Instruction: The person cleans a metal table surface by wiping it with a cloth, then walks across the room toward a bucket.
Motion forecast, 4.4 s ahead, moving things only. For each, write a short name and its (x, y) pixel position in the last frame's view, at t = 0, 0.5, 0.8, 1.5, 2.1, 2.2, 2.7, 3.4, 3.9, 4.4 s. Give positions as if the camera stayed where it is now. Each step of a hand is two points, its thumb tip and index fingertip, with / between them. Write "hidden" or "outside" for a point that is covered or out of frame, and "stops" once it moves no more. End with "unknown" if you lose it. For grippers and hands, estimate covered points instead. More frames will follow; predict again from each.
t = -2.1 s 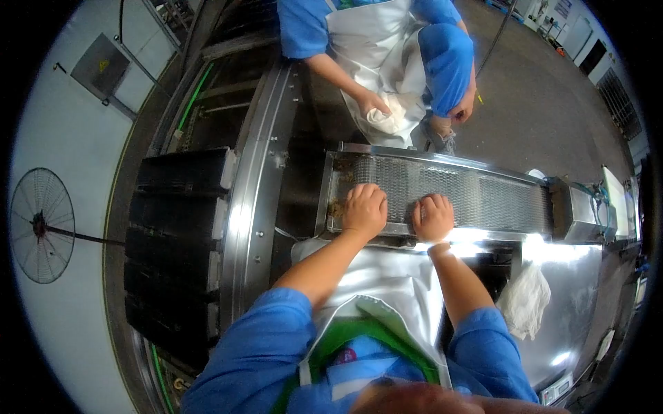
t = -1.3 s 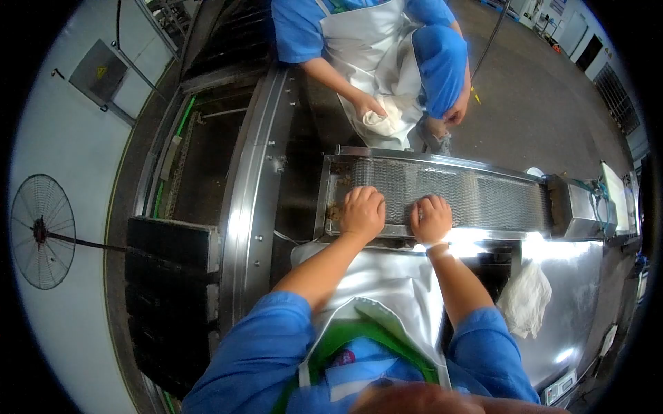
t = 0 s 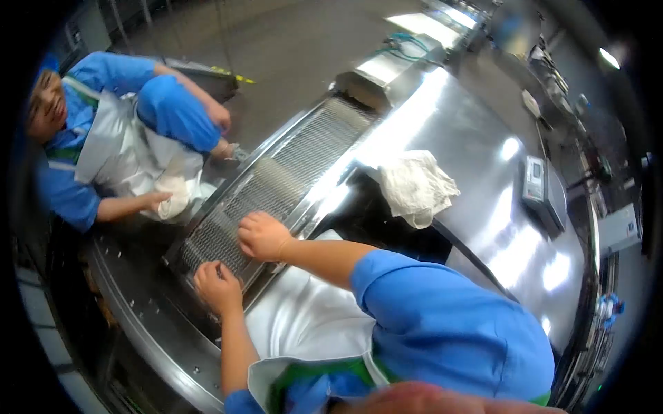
left hand: (222, 266)/(218, 265) (220, 266)/(215, 264) (220, 266)/(214, 265) (220, 267)/(215, 265) (217, 267)/(212, 266) (217, 268)/(212, 265) (218, 268)/(213, 265) (218, 266)/(214, 265) (217, 267)/(214, 267) (210, 276)/(207, 276)

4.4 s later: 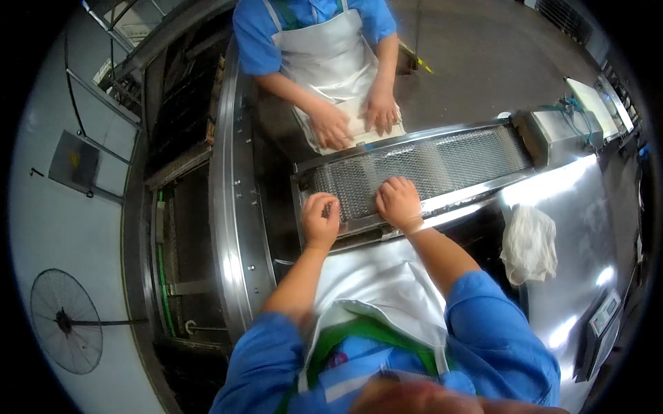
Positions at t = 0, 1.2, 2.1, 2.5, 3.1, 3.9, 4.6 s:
left hand: (337, 204)/(334, 202) (272, 274)/(269, 271) (250, 234)/(246, 235) (245, 225)/(244, 231) stops
right hand: (380, 194)/(383, 191) (474, 252)/(475, 250) (537, 221)/(538, 216) (533, 220)/(534, 228) stops

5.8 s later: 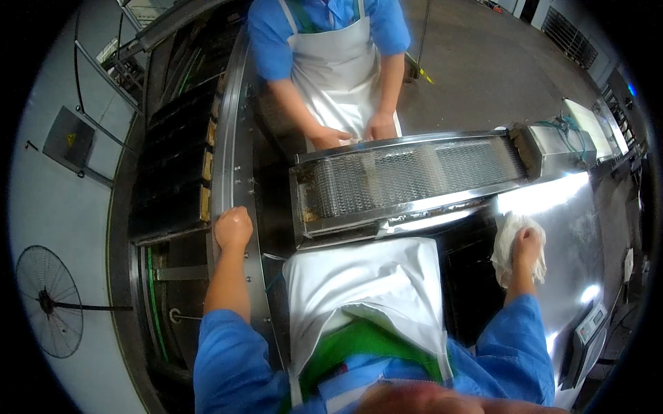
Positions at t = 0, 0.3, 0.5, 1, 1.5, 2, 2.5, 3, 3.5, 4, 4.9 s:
right hand: (524, 227)/(524, 236) (526, 228)/(524, 237) (525, 227)/(524, 237) (525, 227)/(524, 235) (525, 227)/(524, 237) (525, 228)/(524, 236) (524, 227)/(528, 226) (505, 179)/(468, 156) (497, 174)/(460, 148) (496, 175)/(461, 147) (504, 238)/(522, 217)

